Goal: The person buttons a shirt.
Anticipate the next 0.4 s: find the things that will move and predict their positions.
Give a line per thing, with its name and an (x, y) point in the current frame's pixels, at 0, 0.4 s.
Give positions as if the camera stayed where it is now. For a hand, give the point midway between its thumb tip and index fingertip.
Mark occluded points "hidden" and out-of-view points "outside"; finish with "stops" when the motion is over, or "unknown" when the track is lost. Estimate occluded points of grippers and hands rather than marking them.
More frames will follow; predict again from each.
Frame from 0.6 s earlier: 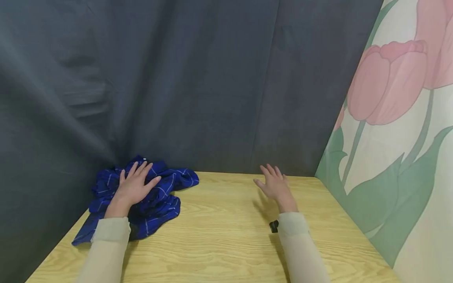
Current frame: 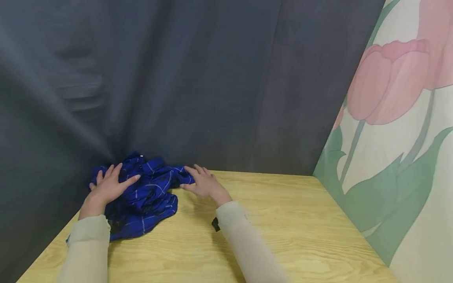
left hand: (134, 170) (136, 180)
right hand: (188, 176) (159, 196)

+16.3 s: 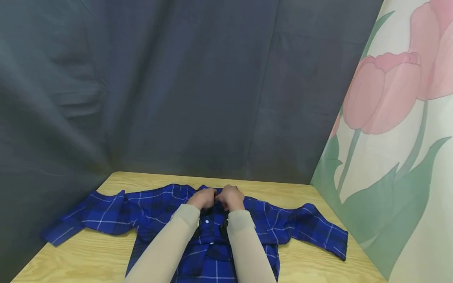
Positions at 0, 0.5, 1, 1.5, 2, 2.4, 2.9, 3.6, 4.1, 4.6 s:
left hand: (219, 201) (216, 202) (216, 197) (217, 196) (215, 190) (214, 190) (215, 190) stops
right hand: (224, 201) (225, 201) (225, 201) (227, 199) (230, 200) (231, 202) (232, 204) (226, 193) (227, 187) (227, 185)

